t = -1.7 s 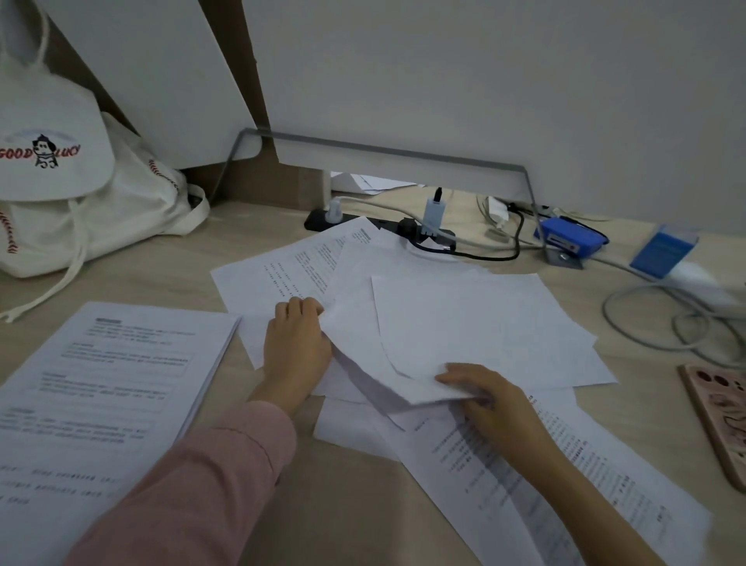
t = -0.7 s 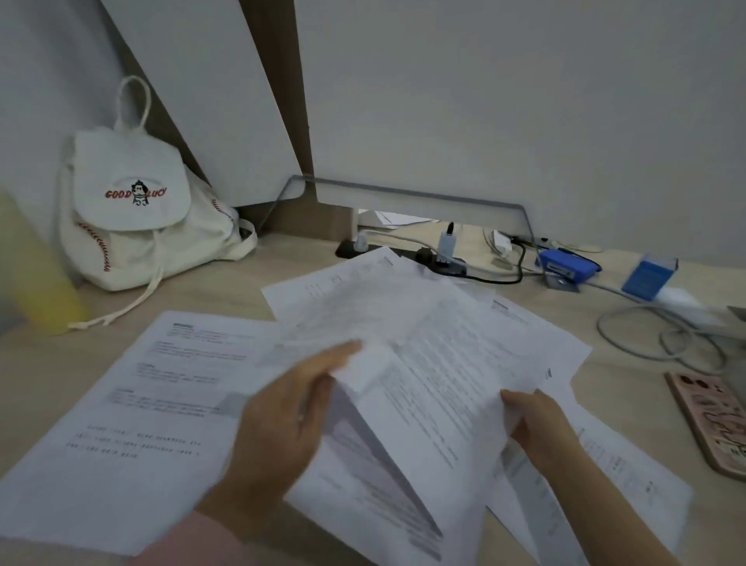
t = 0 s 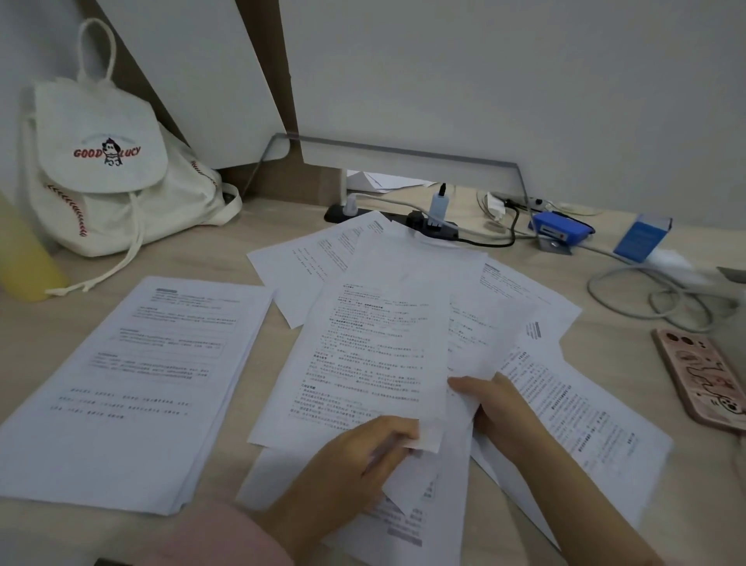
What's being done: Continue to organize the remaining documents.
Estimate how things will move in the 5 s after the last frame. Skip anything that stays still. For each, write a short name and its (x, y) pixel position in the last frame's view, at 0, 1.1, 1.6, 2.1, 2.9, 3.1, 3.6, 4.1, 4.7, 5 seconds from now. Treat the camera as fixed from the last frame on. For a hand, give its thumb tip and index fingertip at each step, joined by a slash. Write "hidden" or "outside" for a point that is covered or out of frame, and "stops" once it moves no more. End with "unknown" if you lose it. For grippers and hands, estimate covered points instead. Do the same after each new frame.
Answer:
bunch of printed sheets: (379, 356) (377, 367) (357, 378) (342, 391) (327, 423) (332, 421) (295, 394) (333, 385) (341, 378) (343, 379)
sheet with boxed text: (390, 525) (389, 539) (399, 535) (451, 311) (377, 349) (364, 348) (358, 360) (349, 367) (352, 372) (349, 373)
sheet with dense text: (577, 432) (577, 432) (577, 432) (577, 432) (577, 432) (577, 432) (577, 432) (577, 432) (525, 440) (545, 408)
left hand: (418, 449)/(425, 430) (301, 334)/(302, 328) (287, 347)/(299, 331) (268, 345)/(281, 333) (266, 378)/(277, 351) (259, 346)/(282, 335) (283, 372)/(287, 347) (315, 367)/(315, 347) (297, 380)/(296, 348) (296, 380)/(296, 345)
right hand: (446, 381)/(438, 359) (476, 346)/(467, 326) (473, 349)/(446, 337) (510, 278)/(470, 280) (464, 369)/(455, 371) (403, 408)/(420, 420) (411, 350)/(398, 345) (416, 376)/(420, 339) (510, 377)/(548, 366) (563, 303)/(554, 304)

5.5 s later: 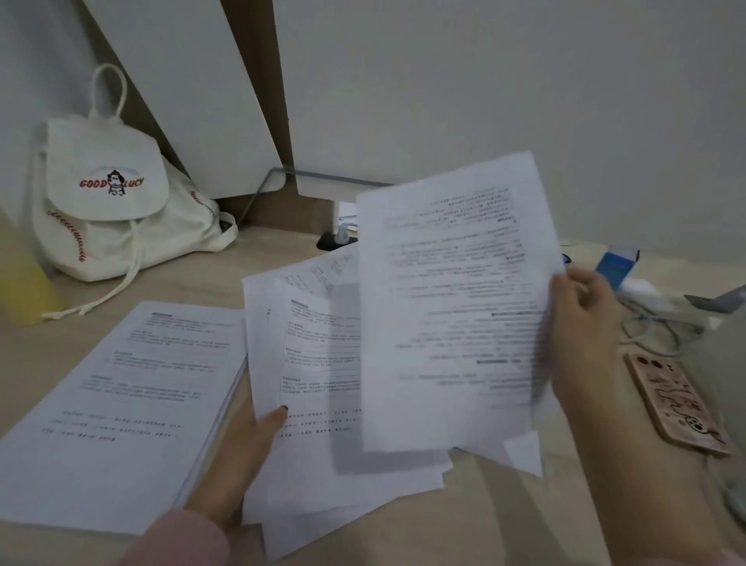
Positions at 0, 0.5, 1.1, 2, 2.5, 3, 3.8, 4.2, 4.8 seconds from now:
bunch of printed sheets: (321, 397) (315, 437) (334, 442) (330, 410) (320, 405) (322, 402) (323, 406) (307, 431) (316, 424)
sheet with dense text: (455, 303) (354, 378) (337, 370) (318, 374) (312, 393) (301, 385) (300, 387) (260, 424) (261, 442)
pair of printed sheets: (389, 303) (389, 303) (389, 303) (389, 303) (389, 303) (380, 308) (322, 288) (305, 353) (324, 349)
left hand: (289, 404)/(288, 374) (285, 381)/(291, 362) (272, 394)/(284, 377) (293, 407)/(298, 370) (270, 403)/(251, 381) (271, 407)/(255, 379) (271, 398)/(278, 376) (262, 381)/(278, 383) (257, 393)/(267, 383)
right hand: (560, 272)/(552, 269) (408, 398)/(407, 398) (462, 352)/(448, 326) (411, 404)/(404, 389) (440, 368)/(433, 359) (405, 355)/(410, 363) (423, 377)/(396, 349) (360, 424)/(342, 430) (427, 350)/(408, 337)

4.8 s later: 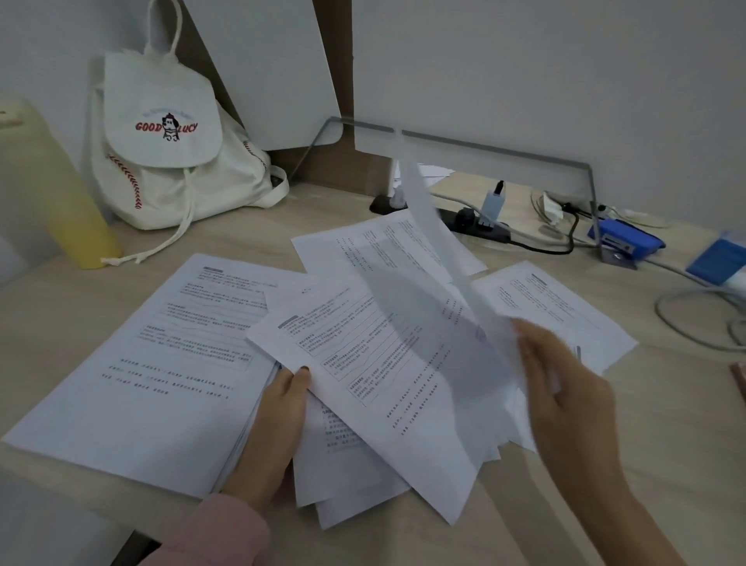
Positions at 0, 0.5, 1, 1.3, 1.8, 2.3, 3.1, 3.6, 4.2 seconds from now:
bunch of printed sheets: (367, 403) (377, 381) (379, 281) (373, 248) (383, 291) (400, 278) (194, 361) (184, 353) (184, 353)
pair of printed sheets: (420, 338) (395, 361) hidden hidden hidden hidden hidden hidden hidden
sheet with boxed text: (373, 251) (373, 251) (373, 251) (373, 251) (373, 251) (373, 251) (373, 251) (373, 251) (387, 264)
sheet with boxed text: (586, 410) (586, 410) (586, 410) (586, 410) (586, 410) (586, 410) (586, 410) (586, 410) (527, 359)
left hand: (307, 363)/(318, 352) (331, 362)/(305, 335) (305, 319)/(290, 275) (286, 289)/(254, 254) (292, 332)/(271, 299) (321, 369)/(310, 335) (153, 410)/(175, 361) (255, 360)/(246, 318) (375, 342)/(362, 334)
right hand: (517, 342)/(491, 324) (368, 445)/(357, 416) (471, 302)/(469, 277) (461, 300)/(457, 262) (456, 334)/(460, 296) (450, 364)/(442, 334) (230, 401)/(211, 383) (392, 375)/(415, 332) (473, 408)/(456, 381)

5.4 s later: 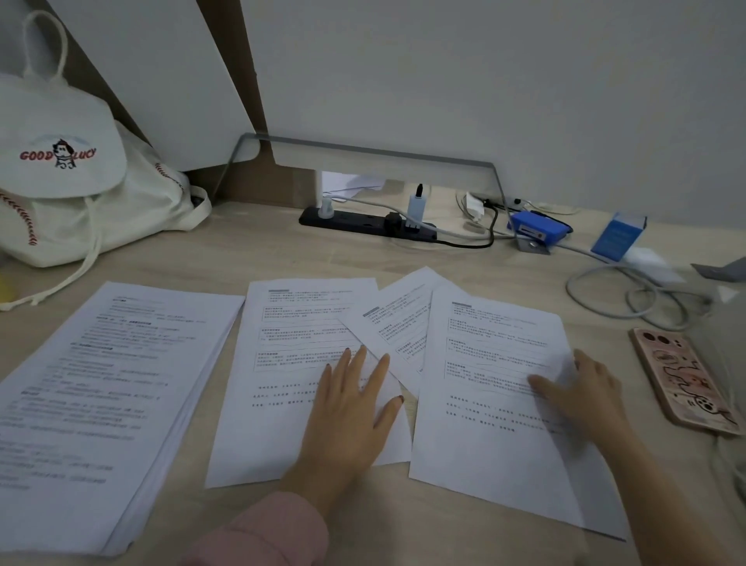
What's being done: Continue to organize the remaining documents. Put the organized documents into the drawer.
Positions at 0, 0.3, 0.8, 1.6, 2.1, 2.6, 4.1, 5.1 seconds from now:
stack of printed documents: (93, 403) (93, 403) (93, 403) (93, 403) (93, 403) (93, 403) (93, 403) (174, 419)
sheet with boxed text: (309, 373) (308, 370) (308, 370) (275, 347) (277, 347) (319, 50) hidden hidden
sheet with boxed text: (507, 397) (505, 405) (476, 370) (360, 385) (337, 433) (320, 258) hidden hidden
printed white sheet: (399, 321) (399, 321) (382, 304) (341, 267) (350, 284) hidden hidden hidden
left hand: (403, 398)/(385, 340) (397, 385)/(385, 363) (395, 391)/(383, 363) (273, 347)/(281, 340) (290, 382)/(287, 372) (238, 271)/(227, 250) outside (42, 438)/(26, 415)
right hand: (529, 380)/(572, 355) (515, 359)/(555, 328) (499, 292)/(499, 308) (431, 324)/(417, 319) (412, 376)/(394, 356) (426, 269)/(419, 234) (168, 411)/(173, 377) (211, 415)/(203, 386)

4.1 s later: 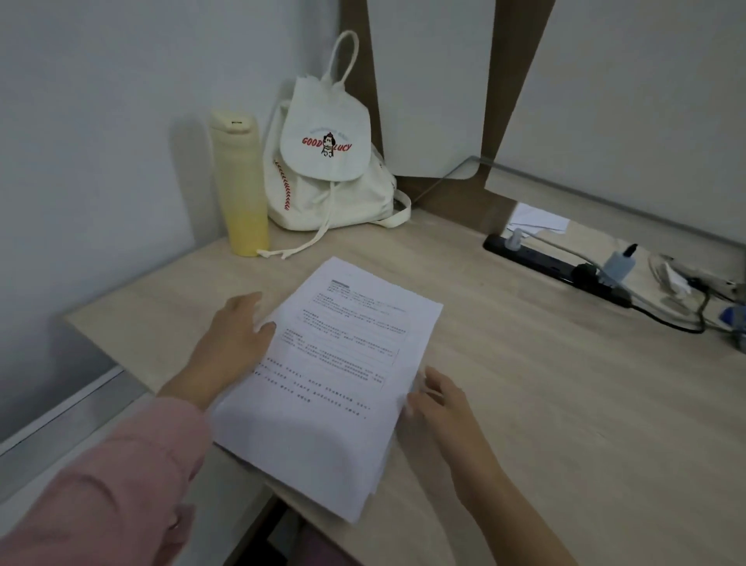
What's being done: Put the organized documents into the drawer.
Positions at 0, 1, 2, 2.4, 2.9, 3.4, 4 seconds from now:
stack of printed documents: (329, 373) (393, 398) (499, 316) (494, 326) (522, 328) (538, 326) (524, 341)
left hand: (272, 321)/(258, 292) (313, 375)/(295, 350) (422, 330)/(401, 271) (416, 362)/(405, 310) (455, 125)/(462, 120) (480, 128)/(501, 139) (676, 247)/(642, 197)
right hand: (408, 392)/(408, 363) (449, 412)/(438, 382) (586, 364)/(566, 313) (564, 372)/(555, 331) (598, 356)/(578, 318) (598, 369)/(585, 331) (575, 380)/(564, 347)

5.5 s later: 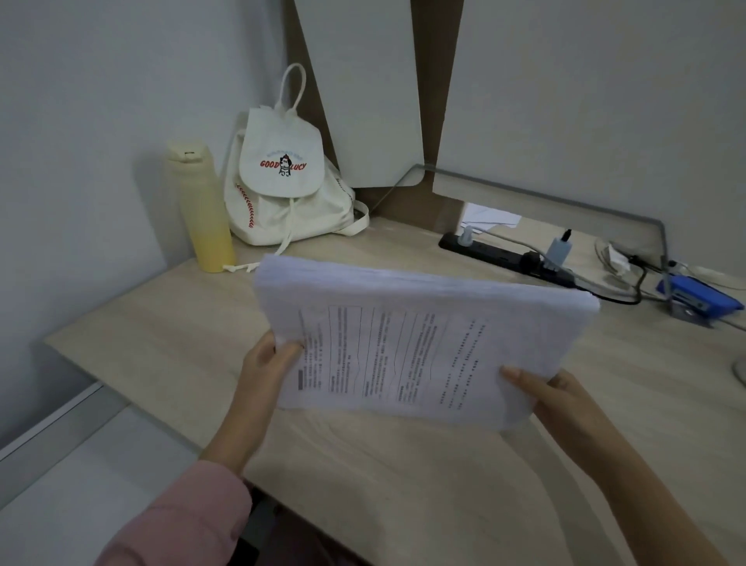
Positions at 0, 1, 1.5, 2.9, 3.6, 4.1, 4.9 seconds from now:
stack of printed documents: (414, 350) (388, 313) (424, 303) (86, 476) outside (37, 530) (85, 523)
left hand: (307, 343)/(317, 326) (307, 274)/(308, 260) (341, 283)/(342, 247) outside outside outside outside
right hand: (507, 369)/(490, 349) (481, 418)/(465, 384) (497, 344)/(483, 311) (218, 453)/(191, 443) outside (112, 562)/(96, 562) outside/(118, 563)

